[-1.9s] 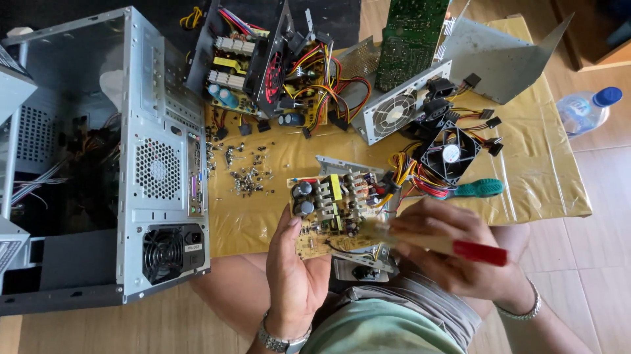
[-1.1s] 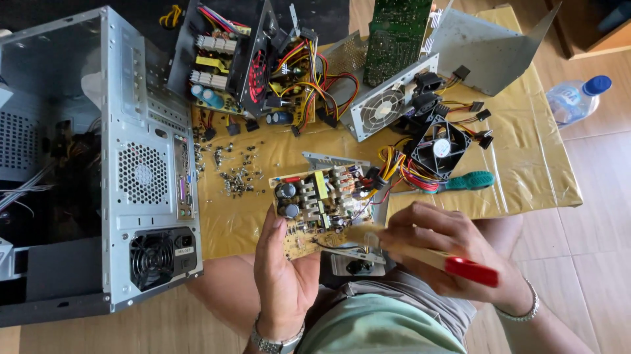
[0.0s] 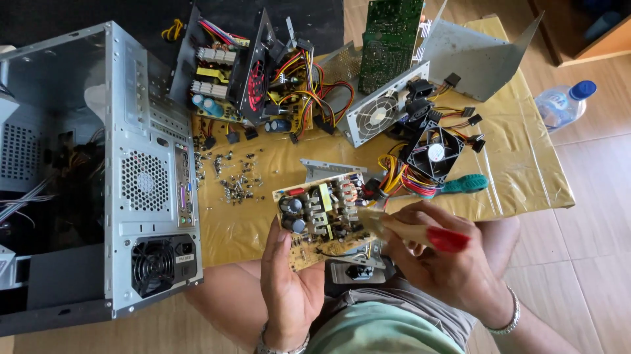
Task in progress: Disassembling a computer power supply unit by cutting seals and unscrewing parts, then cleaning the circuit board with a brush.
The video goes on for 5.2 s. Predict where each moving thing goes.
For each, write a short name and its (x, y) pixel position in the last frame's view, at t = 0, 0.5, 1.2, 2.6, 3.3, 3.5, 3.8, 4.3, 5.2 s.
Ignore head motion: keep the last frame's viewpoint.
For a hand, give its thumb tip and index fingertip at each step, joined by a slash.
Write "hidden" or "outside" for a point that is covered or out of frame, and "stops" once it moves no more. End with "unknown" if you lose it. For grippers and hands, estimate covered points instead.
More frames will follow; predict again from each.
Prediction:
wooden paintbrush with red tip: (412, 231) (426, 213) (423, 239) (389, 153) (402, 156) (409, 195) (400, 203) (437, 275) (415, 245)
yellow power supply circuit board: (324, 217) (326, 220) (333, 223) (337, 224) (324, 222) (330, 220) (336, 224) (333, 217) (328, 220)
left hand: (286, 236)/(288, 206) (288, 240)/(289, 206) (305, 253)/(306, 214) (304, 260)/(299, 221) (292, 257)/(292, 220) (295, 258)/(291, 218) (302, 257)/(310, 214) (305, 254)/(303, 218) (295, 255)/(299, 213)
right hand: (388, 237)/(381, 219) (395, 224)/(392, 207) (378, 236)/(381, 210) (376, 172)/(351, 162) (385, 163)/(381, 154) (368, 208)/(372, 186) (376, 223)/(372, 210) (381, 263)/(382, 236) (368, 239)/(371, 226)

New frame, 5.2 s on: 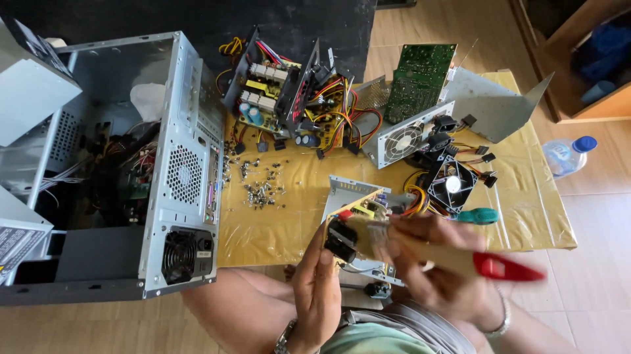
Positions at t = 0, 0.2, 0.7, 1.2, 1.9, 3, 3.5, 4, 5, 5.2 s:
wooden paintbrush with red tip: (442, 256) (458, 276) (437, 274) (447, 180) (435, 244) (503, 191) (468, 213) (476, 212) (439, 262) (437, 256)
yellow power supply circuit board: (357, 228) (354, 230) (349, 227) (348, 226) (343, 227) (347, 226) (347, 228) (349, 225) stops
left hand: (325, 257)/(329, 220) (322, 255)/(323, 220) (318, 250)/(317, 217) (312, 243)/(316, 211) (306, 245)/(305, 220) (305, 241)/(308, 211) (302, 237)/(305, 212) (305, 232)/(307, 207) (310, 238)/(312, 210) (317, 242)/(315, 212)
right hand: (398, 246)/(400, 236) (412, 248)/(428, 239) (405, 253)/(410, 248) (418, 181)/(423, 165) (405, 224)/(410, 226) (458, 178)/(464, 161) (435, 214)/(434, 206) (444, 210)/(439, 206) (409, 250)/(411, 244) (409, 242)/(413, 238)

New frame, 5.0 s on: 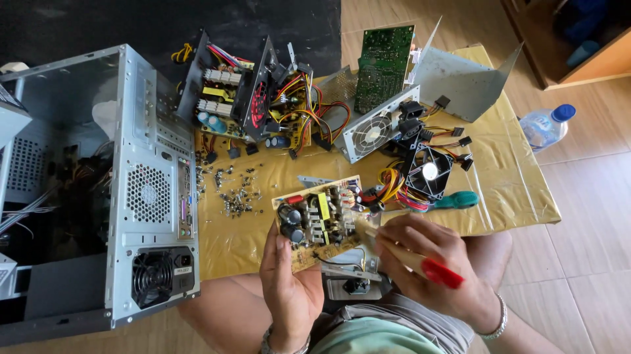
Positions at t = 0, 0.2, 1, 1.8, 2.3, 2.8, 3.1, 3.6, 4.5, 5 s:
wooden paintbrush with red tip: (406, 257) (406, 251) (444, 244) (415, 252) (409, 273) (421, 273) (428, 263) (376, 315) (394, 278) (389, 258)
left hand: (282, 243)/(283, 213) (288, 246)/(286, 216) (286, 249)/(288, 215) (287, 244)/(288, 210) (287, 244)/(285, 212) (282, 244)/(283, 210) (279, 245)/(277, 217) (283, 249)/(280, 217) (297, 261)/(284, 226) (299, 267)/(286, 228)
right hand: (376, 247)/(378, 241) (377, 239)/(381, 234) (401, 219)/(411, 212) (376, 248)/(375, 235) (377, 261)/(380, 248) (380, 267)/(381, 251) (394, 248)/(387, 231) (353, 306)/(355, 292) (378, 263)/(374, 243) (358, 248)/(361, 246)

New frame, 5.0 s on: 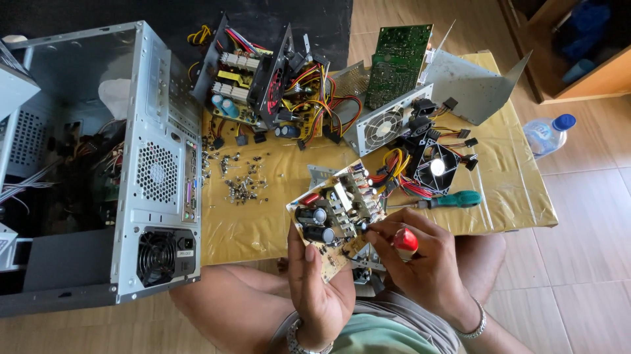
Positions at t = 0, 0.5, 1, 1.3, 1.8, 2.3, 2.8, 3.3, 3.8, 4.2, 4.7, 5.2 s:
wooden paintbrush with red tip: (400, 246) (397, 249) (428, 277) (409, 283) (420, 272) (427, 280) (418, 278) (460, 294) (460, 277) (449, 284) (460, 261) (457, 261)
left hand: (311, 251)/(298, 213) (309, 249)/(296, 210) (316, 243)/(303, 200) (322, 248)/(311, 201) (330, 260)/(318, 200) (331, 256)/(322, 195) (326, 254)/(316, 199) (333, 260)/(323, 205) (334, 262)/(324, 207) (335, 262)/(324, 204) (322, 253)/(317, 196) (322, 252)/(315, 198)
right hand: (370, 234)/(373, 233) (365, 232)/(366, 224) (386, 290)/(382, 251) (367, 294)/(366, 267) (380, 245)/(386, 246) (381, 253)/(387, 248) (378, 267)/(381, 256) (419, 269)/(425, 261) (407, 260)/(421, 235) (403, 253)/(406, 243) (412, 237)/(425, 226) (406, 249)/(408, 231)

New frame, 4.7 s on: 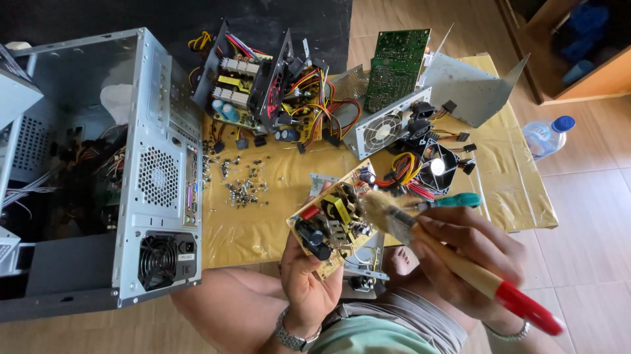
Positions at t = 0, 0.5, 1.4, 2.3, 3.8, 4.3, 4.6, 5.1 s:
wooden paintbrush with red tip: (458, 264) (455, 264) (414, 293) (426, 231) (484, 220) (494, 194) (485, 210) (489, 222)
yellow power supply circuit board: (334, 218) (338, 216) (335, 206) (351, 208) (355, 225) (353, 223) (357, 230) (353, 222)
left hand: (322, 256)/(317, 200) (321, 256)/(315, 202) (317, 250)/(304, 201) (335, 248)/(335, 187) (370, 246)/(353, 197) (363, 250)/(345, 205) (365, 260)/(347, 211) (369, 244)/(344, 200)
right hand: (411, 241)/(423, 229) (405, 252)/(407, 235) (382, 292)/(376, 274) (405, 221)/(394, 213) (427, 247)/(415, 230) (440, 209)/(432, 196) (436, 222)/(426, 213) (434, 238)/(428, 208)

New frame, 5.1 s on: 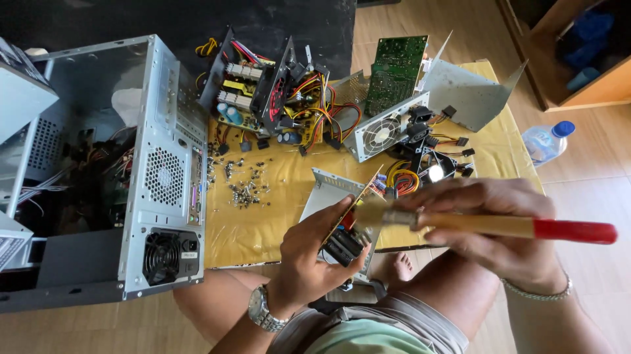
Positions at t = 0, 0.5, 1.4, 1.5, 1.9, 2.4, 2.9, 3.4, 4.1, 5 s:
wooden paintbrush with red tip: (483, 224) (475, 262) (425, 235) (449, 234) (392, 266) (359, 288) (360, 295) (374, 285) (401, 254) (549, 205)
yellow power supply circuit board: (353, 224) (354, 222) (335, 210) (336, 217) (321, 209) (326, 207) (324, 212) (327, 212) (319, 214) (321, 208)
left hand: (368, 246)/(345, 202) (368, 245)/(342, 200) (363, 234)/(327, 194) (359, 233)/(307, 183) (344, 223)/(290, 180) (341, 242)/(281, 189) (343, 249)/(278, 194) (329, 249)/(284, 207) (320, 246)/(273, 211) (308, 240)/(271, 189)
right hand: (430, 240)/(425, 211) (423, 250)/(420, 232) (379, 223)/(389, 215) (398, 212)/(409, 202) (348, 242)/(360, 238) (326, 281)/(321, 260) (329, 292)/(321, 270) (334, 257)/(345, 254) (361, 245)/(368, 239) (526, 183)/(536, 181)

